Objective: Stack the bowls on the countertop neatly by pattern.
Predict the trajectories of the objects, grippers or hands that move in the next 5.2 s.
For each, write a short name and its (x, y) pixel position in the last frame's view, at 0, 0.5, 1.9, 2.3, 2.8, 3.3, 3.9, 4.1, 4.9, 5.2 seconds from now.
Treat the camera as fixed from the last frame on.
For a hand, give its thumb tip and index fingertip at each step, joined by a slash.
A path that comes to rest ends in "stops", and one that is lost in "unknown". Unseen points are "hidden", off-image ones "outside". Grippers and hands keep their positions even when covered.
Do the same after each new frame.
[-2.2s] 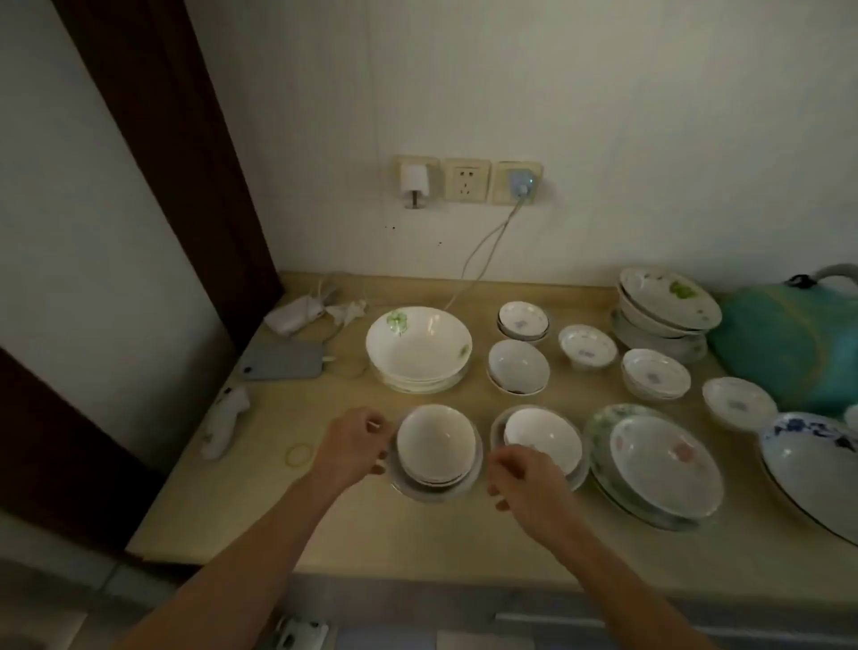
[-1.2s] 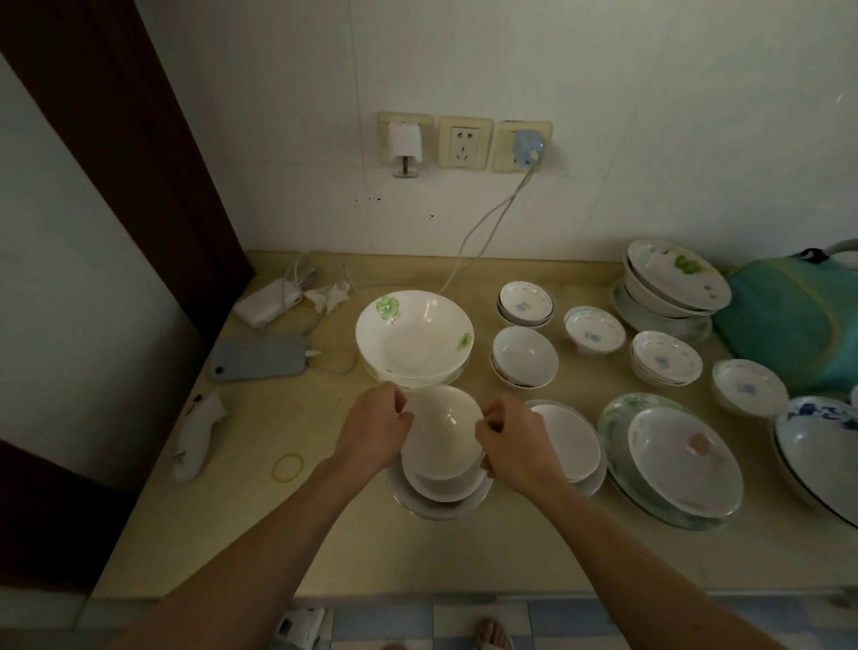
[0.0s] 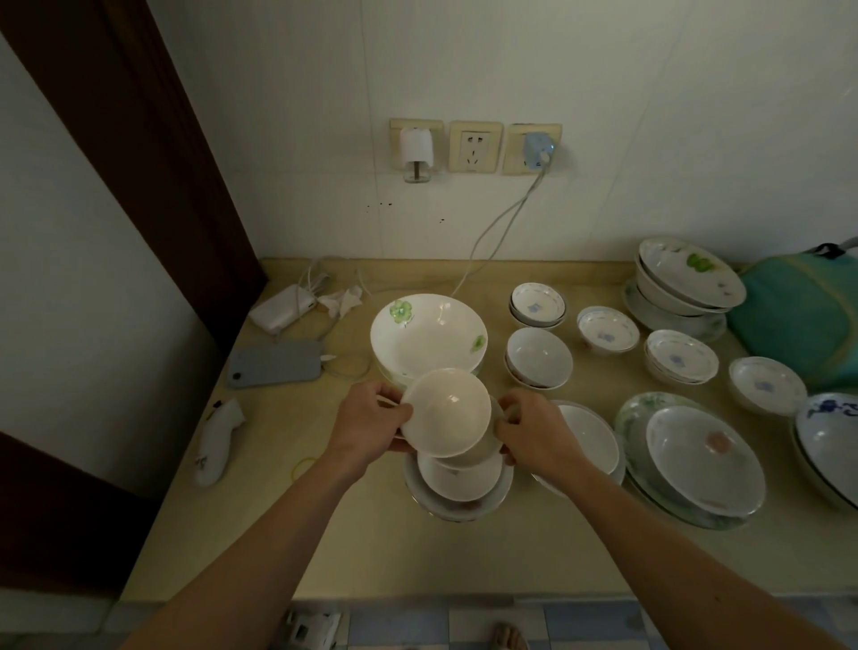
plain white small bowl: (445, 411) (435, 403) (415, 411) (400, 413) (301, 464) (324, 459) (339, 432) stops
plain white small bowl: (472, 446) (444, 444) hidden hidden hidden hidden hidden hidden hidden hidden
small bowl with blue motif: (460, 478) (460, 478) (462, 438) (436, 441) (320, 510) (333, 503) hidden hidden hidden hidden
left hand: (409, 407)/(403, 405) (419, 408)/(423, 392) (392, 416)/(397, 392) (370, 407)/(370, 392) (273, 462)/(274, 443) (298, 456)/(302, 437) (314, 424)/(314, 411) (317, 425)/(314, 414) (544, 417)/(533, 401) (549, 424)/(536, 416)
right hand: (499, 420)/(496, 412) (480, 403)/(480, 400) (489, 422)/(479, 420) (444, 407)/(444, 409) (349, 467)/(340, 468) (362, 461)/(356, 475) (371, 443)/(368, 447) (369, 454)/(365, 452) (629, 452)/(633, 466) (618, 451)/(611, 450)

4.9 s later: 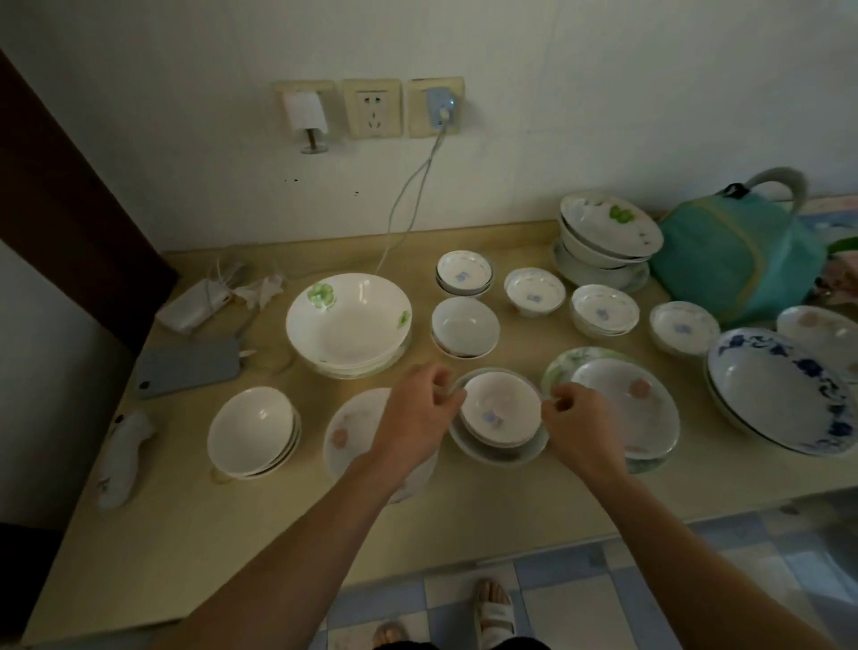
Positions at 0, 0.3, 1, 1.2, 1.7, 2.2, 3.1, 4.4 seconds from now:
small bowl with blue motif: (500, 407) (504, 406) (444, 337) (439, 344) (465, 364) (463, 367) (240, 416) (238, 420)
plain white small bowl: hidden hidden (502, 408) (498, 409) (504, 388) (490, 396) (261, 459) (257, 459)
left hand: (462, 387)/(452, 372) (475, 393)/(463, 386) (421, 358)/(417, 350) (417, 368)/(410, 359) (432, 378)/(427, 367) (422, 370)/(420, 359) (207, 412)/(206, 407) (214, 399)/(224, 425)
right hand: (550, 411)/(552, 423) (541, 410)/(537, 410) (536, 388)/(536, 394) (532, 398)/(528, 396) (535, 383)/(527, 378) (500, 360)/(506, 364) (300, 408)/(289, 418) (301, 409)/(290, 428)

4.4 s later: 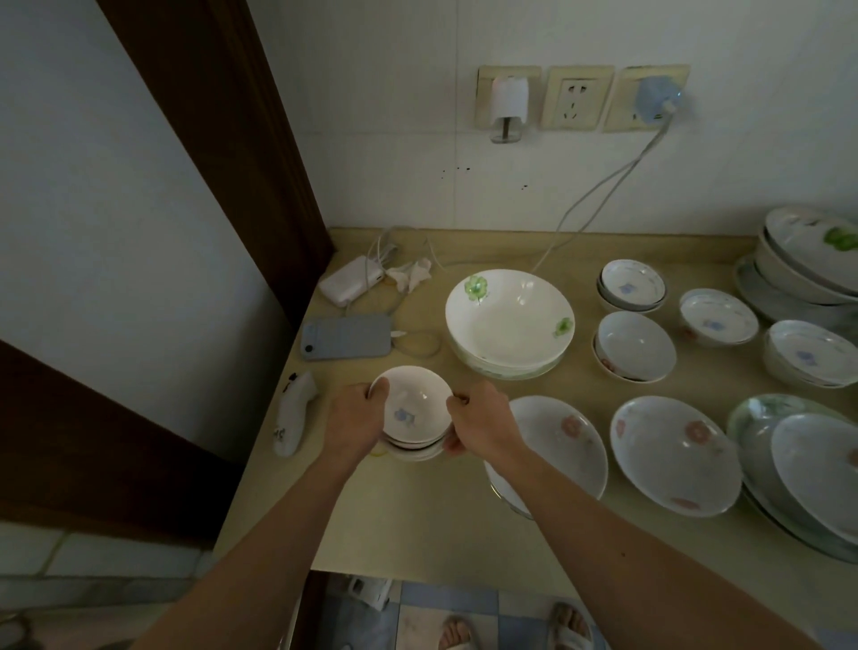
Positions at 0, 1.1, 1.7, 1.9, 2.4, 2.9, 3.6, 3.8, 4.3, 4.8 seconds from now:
pink-flowered bowl: (552, 450) (552, 450) (538, 455) (537, 453) (538, 434) (536, 448) (596, 404) (657, 403) (670, 443) (664, 448)
pink-flowered bowl: (676, 456) (676, 456) (676, 456) (676, 456) (676, 456) (676, 456) (676, 456) (676, 456) (676, 456) (698, 506)
left hand: (380, 377)/(384, 403) (440, 371)/(433, 349) (507, 438)/(488, 450) (501, 446)/(483, 445) (500, 428)/(488, 438) (498, 450)/(500, 464) (548, 407)/(554, 406) (617, 392)/(615, 398) (637, 423)/(643, 426) (630, 431)/(632, 428)
right hand: (463, 404)/(448, 420) (602, 425)/(591, 436) (605, 471)/(599, 473) (605, 472)/(600, 468) (606, 438)/(601, 447) (608, 460)/(603, 464) (674, 420)/(665, 418) (741, 423)/(734, 415) (747, 465)/(746, 467) (739, 472)/(735, 480)

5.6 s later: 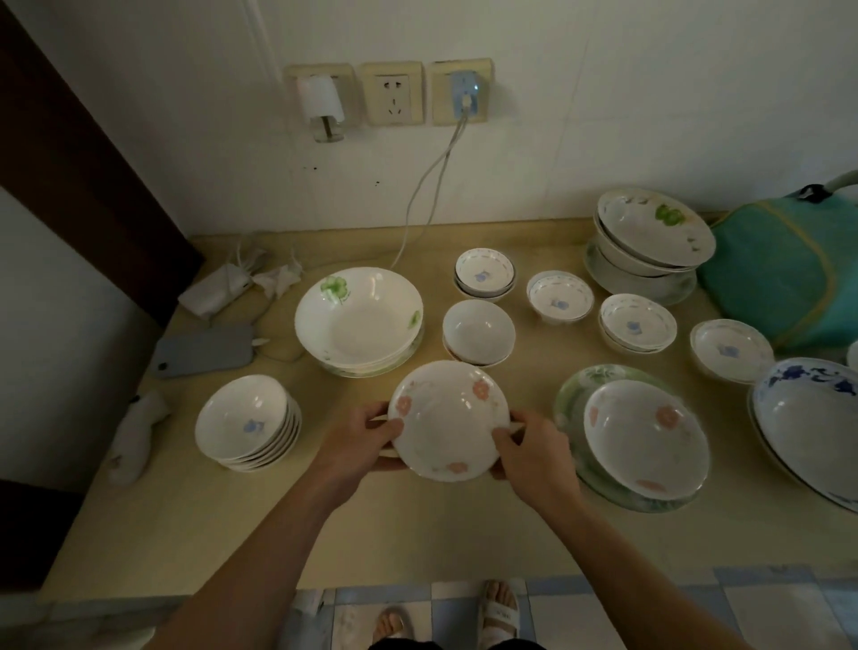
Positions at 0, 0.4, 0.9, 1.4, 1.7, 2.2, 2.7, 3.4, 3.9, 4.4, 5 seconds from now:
pink-flowered bowl: (449, 420) (391, 439) (396, 442) (378, 441) (378, 441) (378, 441) (378, 441) (378, 441) hidden hidden hidden
pink-flowered bowl: (646, 440) (646, 440) (646, 440) (646, 440) (646, 440) (634, 437) (604, 381) (385, 429) (390, 442) (392, 442) (400, 447)
plain grey-white bowl: (479, 331) (479, 331) (479, 331) (479, 331) (479, 331) (479, 331) (479, 331) (479, 331) (477, 331) (478, 331) (469, 315)
left hand: (402, 422)/(407, 407) (340, 457)/(350, 442) (357, 451)/(356, 429) (487, 438)/(480, 414) (560, 421)/(562, 417) (604, 409)/(597, 431) (566, 358)/(548, 373) (351, 439)/(337, 454) (352, 444)/(345, 450) (355, 444)/(345, 458) (356, 366)/(352, 375)
right hand: (498, 431)/(498, 415) (436, 435)/(434, 424) (445, 436)/(438, 437) (605, 451)/(588, 457) (716, 453)/(704, 447) (686, 425)/(677, 430) (668, 357)/(658, 355) (522, 370)/(521, 358) (497, 347)/(503, 344) (498, 359)/(497, 352) (496, 341)/(489, 337)

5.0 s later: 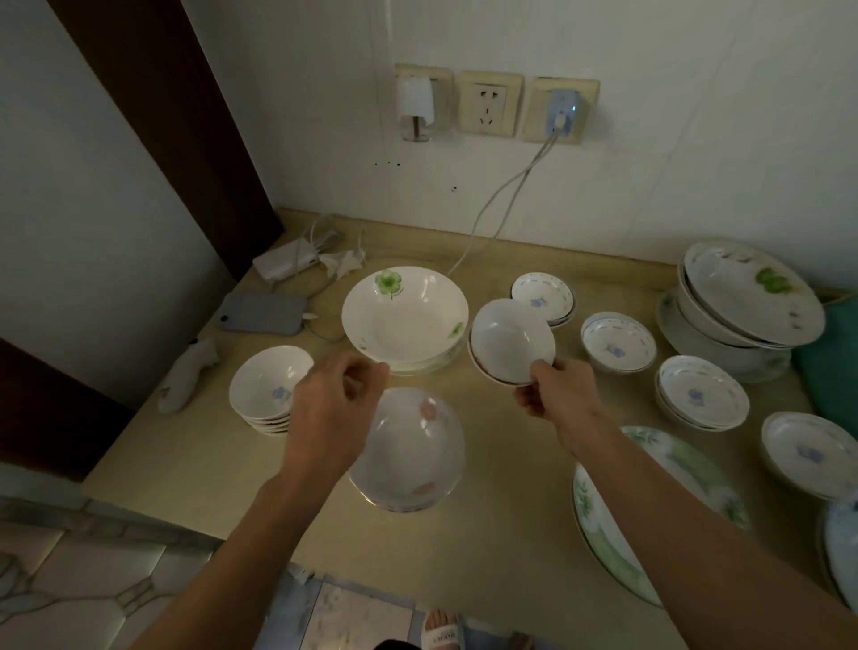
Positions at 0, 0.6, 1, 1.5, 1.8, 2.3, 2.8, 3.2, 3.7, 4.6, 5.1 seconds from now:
plain grey-white bowl: (512, 340) (512, 375) (542, 376) (570, 360) (557, 363) (438, 362) (339, 316) (334, 321) (353, 337) (282, 385) (299, 385)
small bowl with blue motif: (499, 378) (495, 414) (512, 416) (467, 346) (472, 338) (371, 355) (245, 363) (271, 379) (274, 384) (175, 378) (214, 369)
left hand: (382, 364)/(376, 371) (467, 368)/(482, 360) (490, 369)/(499, 354) (440, 338)/(447, 337) (459, 345)/(461, 333) (334, 348)/(350, 351) (187, 352)/(210, 362) (225, 360)/(246, 379) (261, 404)/(266, 391) (185, 396)/(193, 380) (221, 388)/(228, 372)
right hand: (534, 374)/(528, 368) (546, 404)/(530, 412) (584, 398)/(572, 408) (608, 380)/(601, 391) (591, 379)/(586, 391) (467, 367)/(451, 375) (382, 337)/(368, 346) (379, 347)/(365, 356) (396, 362)/(382, 368) (324, 381)/(323, 393) (329, 393)/(336, 400)

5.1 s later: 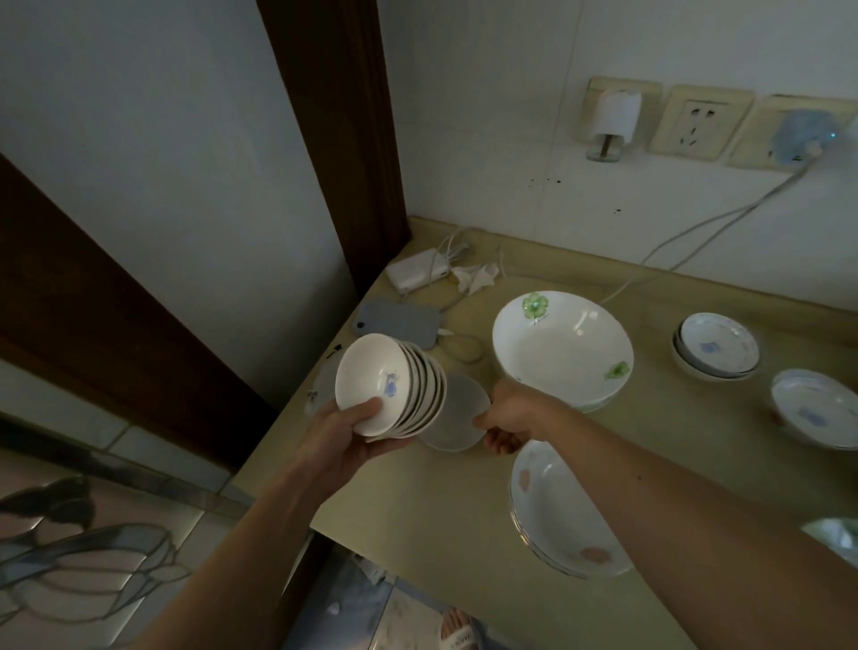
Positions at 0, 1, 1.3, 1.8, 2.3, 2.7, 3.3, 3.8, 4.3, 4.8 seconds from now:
plain grey-white bowl: (457, 413) (449, 443) (449, 443) (449, 443) (449, 443) hidden hidden hidden hidden hidden
small bowl with blue motif: (373, 385) (452, 386) (450, 388) (451, 385) (434, 384) (434, 384) (434, 384) (434, 384) hidden hidden
left hand: (386, 408)/(384, 389) (428, 400)/(431, 381) (428, 403)/(429, 383) (418, 346)/(419, 362) (407, 347)/(416, 358) (524, 307)/(531, 299) (806, 402)/(804, 395) outside outside outside
right hand: (479, 423)/(487, 431) (486, 380)/(482, 383) (485, 383)/(484, 385) (480, 379)/(483, 385) (494, 368)/(499, 389) (604, 360)/(591, 365) outside outside outside outside

